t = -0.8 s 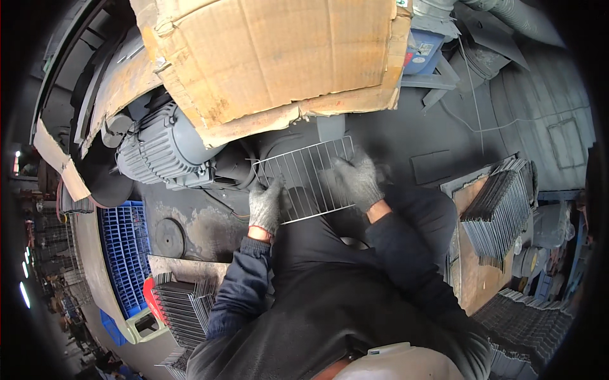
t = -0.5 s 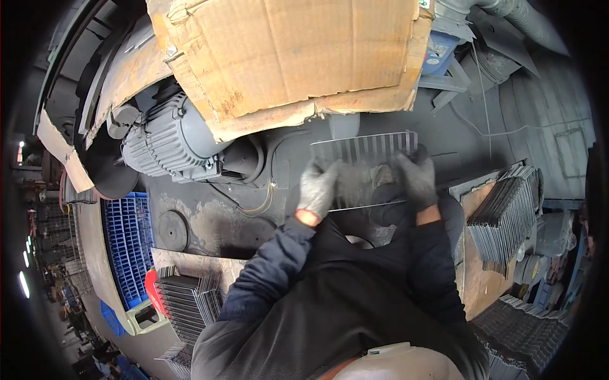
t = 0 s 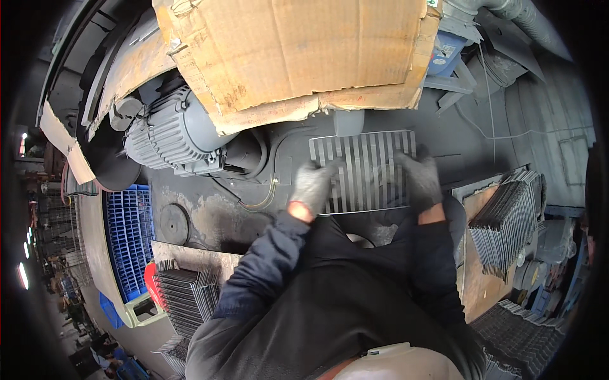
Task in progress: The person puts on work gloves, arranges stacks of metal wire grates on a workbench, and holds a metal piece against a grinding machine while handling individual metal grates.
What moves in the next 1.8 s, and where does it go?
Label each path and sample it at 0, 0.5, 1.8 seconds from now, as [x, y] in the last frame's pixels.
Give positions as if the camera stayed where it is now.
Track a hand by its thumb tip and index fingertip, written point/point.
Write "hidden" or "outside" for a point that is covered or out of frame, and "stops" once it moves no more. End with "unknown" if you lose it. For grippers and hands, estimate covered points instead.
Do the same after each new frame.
metal wire grate: [364, 172] [377, 173] [356, 185]
left hand: [335, 165]/[329, 171] [346, 162]/[346, 163] [316, 186]/[308, 181]
right hand: [396, 155]/[396, 146] [418, 166]/[415, 158] [400, 182]/[402, 173]

